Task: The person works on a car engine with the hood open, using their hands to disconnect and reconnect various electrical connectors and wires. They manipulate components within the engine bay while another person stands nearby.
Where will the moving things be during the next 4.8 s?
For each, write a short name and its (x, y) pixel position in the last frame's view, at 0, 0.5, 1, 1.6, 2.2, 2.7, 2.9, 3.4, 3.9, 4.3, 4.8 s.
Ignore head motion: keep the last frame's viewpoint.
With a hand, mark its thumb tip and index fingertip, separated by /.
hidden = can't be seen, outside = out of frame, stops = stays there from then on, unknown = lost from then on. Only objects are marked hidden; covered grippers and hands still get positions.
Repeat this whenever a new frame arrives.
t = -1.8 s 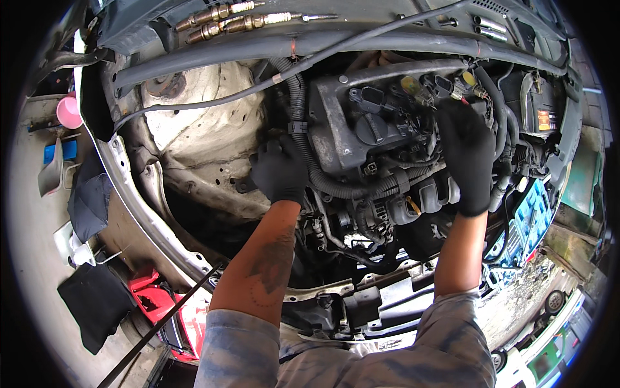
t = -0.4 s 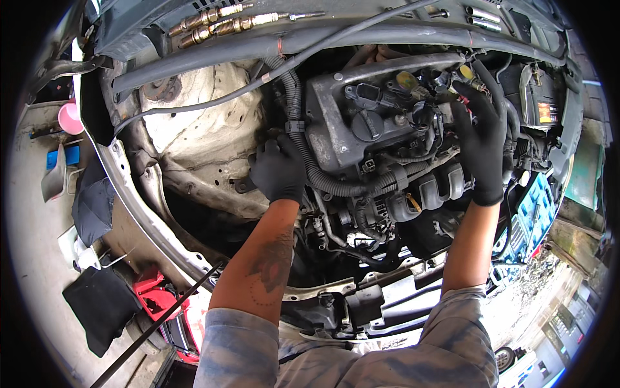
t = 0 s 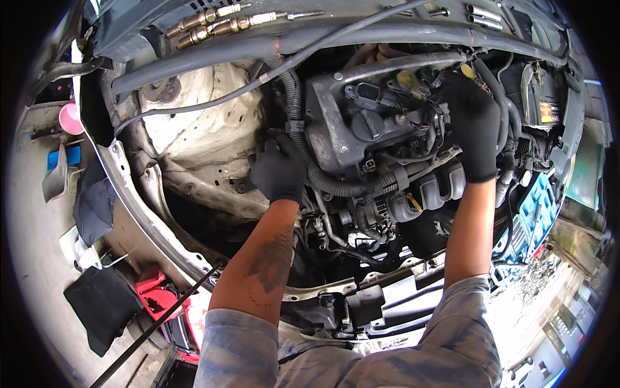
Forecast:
black electrical tape strip: hidden hidden (430, 129) (445, 136) (436, 126) (436, 126) (433, 125) (425, 122) (401, 123) (432, 120) (428, 119)
right hand: (438, 90)/(442, 75) (426, 132)/(425, 104) (422, 130)/(431, 111) (460, 163)/(463, 145) (477, 146)/(482, 115) (438, 73)/(439, 53) (436, 107)/(426, 74) (433, 144)/(433, 99) (405, 137)/(395, 89) (433, 129)/(447, 107) (424, 133)/(425, 132)

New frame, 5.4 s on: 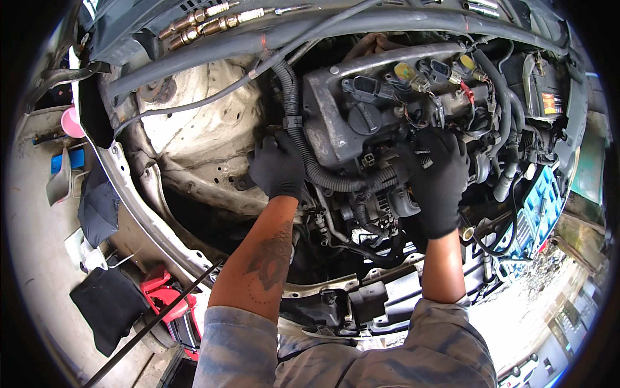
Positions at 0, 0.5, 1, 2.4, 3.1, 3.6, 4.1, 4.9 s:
black electrical tape strip: (415, 132) (412, 124) (415, 72) (402, 85) (410, 92) (410, 92) (413, 114) (410, 171)
ignition coil wiring harness: (411, 118) (408, 112) (412, 99) (407, 108) (407, 102) (407, 102) (407, 102) (395, 121)
right hand: (406, 145)/(422, 144) (411, 149)/(412, 143) (421, 74)/(419, 70) (410, 91)/(407, 84) (425, 129)/(437, 95) (397, 120)/(425, 108) (409, 126)/(416, 124) (408, 224)/(408, 226)

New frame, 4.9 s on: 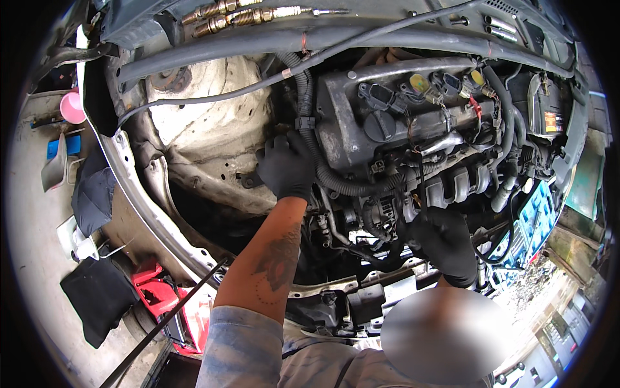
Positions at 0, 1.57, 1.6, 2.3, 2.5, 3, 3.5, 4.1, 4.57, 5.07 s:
black electrical tape strip: (421, 179) (429, 89) (429, 89) (390, 103) stops
ignition coil wiring harness: (411, 131) (426, 113) (426, 113) (428, 125) (430, 130) (419, 120) (422, 122) (426, 125) stops
left hand: (290, 135)/(287, 144) (290, 135)/(287, 144) (290, 135)/(287, 144) (289, 134)/(286, 142) (287, 135)/(286, 143) (293, 134)/(289, 139) (304, 129)/(289, 132) (294, 128)/(287, 133) (291, 122)/(284, 131) (284, 126)/(280, 136)
right hand: (414, 230)/(414, 231) (456, 100)/(452, 82) (459, 100)/(457, 83) (445, 140)/(439, 111) (453, 143)/(444, 118) (459, 132)/(450, 115) (435, 126)/(421, 104) unknown

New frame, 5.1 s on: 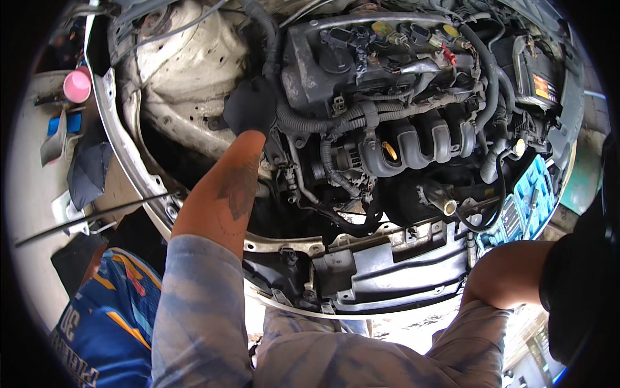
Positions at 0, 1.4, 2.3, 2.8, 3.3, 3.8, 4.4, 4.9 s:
black electrical tape strip: (361, 54) (361, 54) (361, 54) (361, 54) (392, 91) (401, 126) (357, 77) (359, 78)
ignition coil wiring harness: (390, 66) (390, 66) (387, 51) (389, 49) (384, 69) (373, 69) (374, 55) (374, 55)

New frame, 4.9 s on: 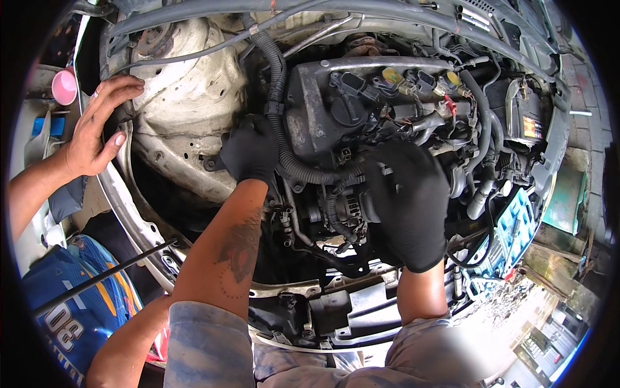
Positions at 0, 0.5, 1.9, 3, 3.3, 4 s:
black electrical tape strip: (373, 136) (379, 113) hidden (406, 133) (410, 128) (404, 204)
ignition coil wiring harness: (395, 120) (395, 120) (381, 103) (396, 118) (396, 118) (397, 124)
right hand: (371, 160)/(382, 143) (369, 145)/(375, 118) (389, 106)/(382, 97) (412, 140)/(426, 143) (400, 134)/(403, 136) (380, 327)/(378, 302)

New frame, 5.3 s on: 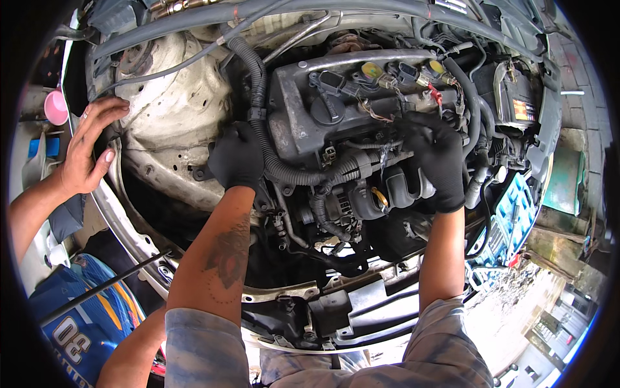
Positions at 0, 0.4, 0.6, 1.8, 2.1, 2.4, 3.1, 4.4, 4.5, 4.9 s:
black electrical tape strip: (386, 155) (394, 155) (394, 155) (394, 155) (394, 155) (394, 155) (394, 155) (394, 155) (410, 168) (402, 169)
ignition coil wiring harness: (381, 116) (384, 121) (382, 116) (389, 98) (392, 98) (397, 98) (391, 113) (385, 102) stops
left hand: (243, 122)/(238, 135) (241, 124)/(237, 134) (239, 122)/(233, 130) (380, 105)/(381, 93) (382, 103)/(379, 93) (388, 96)/(383, 89) (388, 117)/(379, 102) (378, 105)/(372, 92) (382, 140)/(373, 127) (388, 130)/(382, 125)
right hand: (406, 134)/(404, 118) (418, 134)/(413, 130) (411, 129)/(408, 122) (396, 115)/(397, 109) (398, 120)/(399, 108) (406, 116)/(405, 106) (399, 155)/(397, 124) (406, 125)/(420, 120) stops

